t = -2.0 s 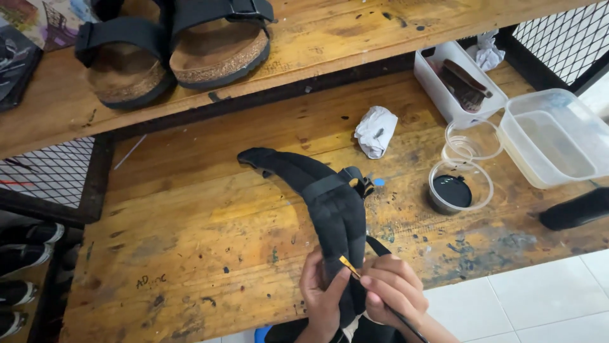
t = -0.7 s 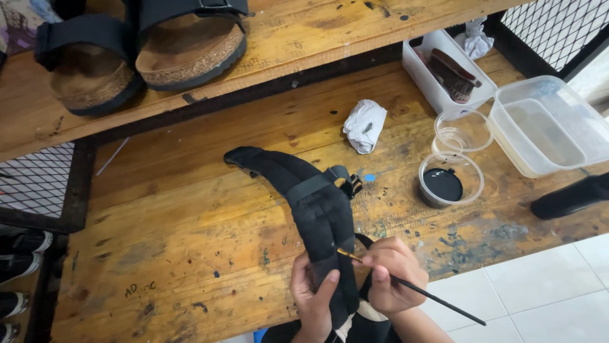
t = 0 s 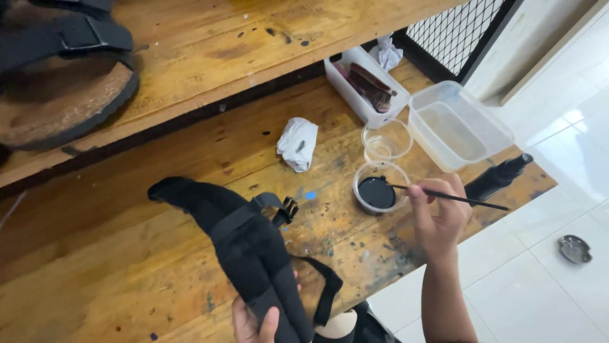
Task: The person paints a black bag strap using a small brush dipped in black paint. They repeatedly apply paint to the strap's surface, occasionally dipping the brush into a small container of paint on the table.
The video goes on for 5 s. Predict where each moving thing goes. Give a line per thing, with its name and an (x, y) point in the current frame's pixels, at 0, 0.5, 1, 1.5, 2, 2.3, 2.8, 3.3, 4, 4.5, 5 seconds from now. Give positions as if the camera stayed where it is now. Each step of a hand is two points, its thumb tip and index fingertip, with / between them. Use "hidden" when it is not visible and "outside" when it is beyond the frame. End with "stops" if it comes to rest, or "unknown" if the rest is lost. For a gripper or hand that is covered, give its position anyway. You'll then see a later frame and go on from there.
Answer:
small paintbrush with black handle: (445, 196) (407, 179) (429, 188) (332, 282) (298, 297) (295, 301) (309, 309) (299, 304) (300, 304) (297, 307) (291, 305)
right hand: (412, 184)/(411, 190) (381, 177)/(388, 181) (399, 177)/(404, 180) (359, 309)/(346, 289) (310, 318)/(305, 304) (299, 320)/(298, 306) (312, 321)/(311, 314) (300, 313)/(302, 305) (302, 310)/(302, 307) (304, 317)/(301, 314) (297, 319)/(296, 309)

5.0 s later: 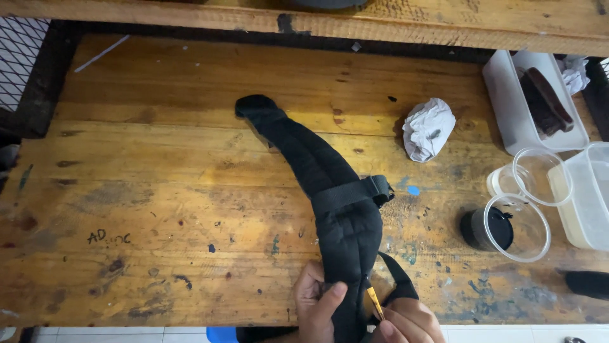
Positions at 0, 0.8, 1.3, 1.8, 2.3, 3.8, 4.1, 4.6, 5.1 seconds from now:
small paintbrush with black handle: (379, 308) (385, 301) (382, 307) (383, 307) (391, 304) (377, 309) (378, 310) (384, 303) (389, 302)
right hand: (379, 324)/(388, 318) (383, 318)/(392, 307) (378, 320)/(390, 313) (389, 318)/(394, 312) (414, 336)/(401, 314) (384, 326)/(387, 320) (380, 324)/(387, 318) (401, 335)/(393, 312) (414, 333)/(399, 310)

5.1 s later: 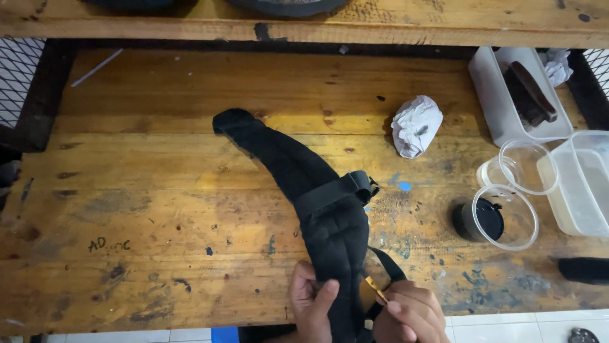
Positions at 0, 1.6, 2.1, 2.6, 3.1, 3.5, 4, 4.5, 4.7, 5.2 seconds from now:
black padded bag strap: (330, 211) hidden hidden (291, 205) (318, 203) stops
small paintbrush with black handle: (381, 294) (587, 253) (579, 250) outside (397, 310) (389, 298) (385, 292) (391, 293) (391, 288) (395, 287)
right hand: (404, 323)/(391, 302) (562, 230)/(548, 238) (557, 230)/(542, 237) (582, 249)/(573, 253) (417, 338)/(407, 317) (406, 323)/(395, 305) (404, 316)/(392, 302) (416, 318)/(397, 301) (415, 316)/(397, 297) (422, 318)/(401, 295)

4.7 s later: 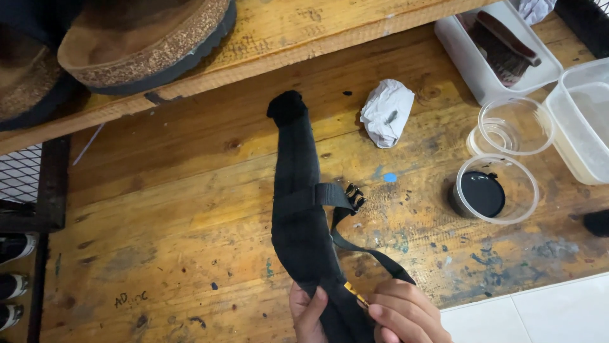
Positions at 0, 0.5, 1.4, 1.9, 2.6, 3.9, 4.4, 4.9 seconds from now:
small paintbrush with black handle: (361, 298) (362, 298) (366, 305) (361, 306) (363, 305) (565, 230) (558, 224) (592, 274)
right hand: (384, 325)/(371, 305) (388, 327)/(373, 302) (396, 326)/(379, 309) (384, 333)/(370, 311) (384, 330)/(373, 311) (531, 201)/(519, 206) (525, 196)/(515, 206) (577, 239)/(543, 236)

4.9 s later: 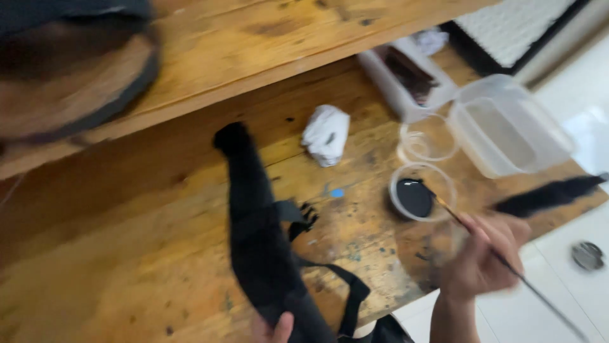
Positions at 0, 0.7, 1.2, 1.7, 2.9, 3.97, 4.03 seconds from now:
small paintbrush with black handle: (495, 252) (327, 312) (322, 309) (324, 303) (318, 312) (326, 302) (321, 300)
left hand: (290, 317)/(275, 290) (303, 312)/(273, 284) stops
right hand: (480, 225)/(458, 227) (338, 334)/(335, 318) (338, 336)/(331, 317) (344, 330)/(333, 312) (326, 341)/(325, 321) (345, 331)/(337, 313) (339, 330)/(332, 309)

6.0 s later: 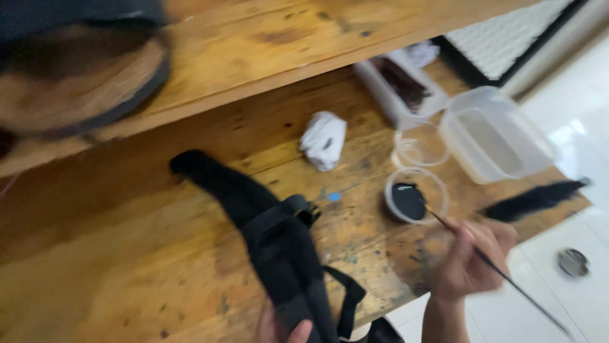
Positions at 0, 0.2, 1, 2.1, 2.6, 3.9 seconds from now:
small paintbrush with black handle: (485, 259) (366, 305) (327, 305) (331, 305) (330, 302) (325, 307)
left hand: (310, 326)/(276, 293) (306, 317)/(295, 280) (301, 318)/(291, 281) stops
right hand: (467, 223)/(445, 226) (374, 317)/(376, 317) (336, 324)/(333, 314) (335, 320)/(335, 313) (342, 323)/(337, 313) (336, 331)/(332, 318)

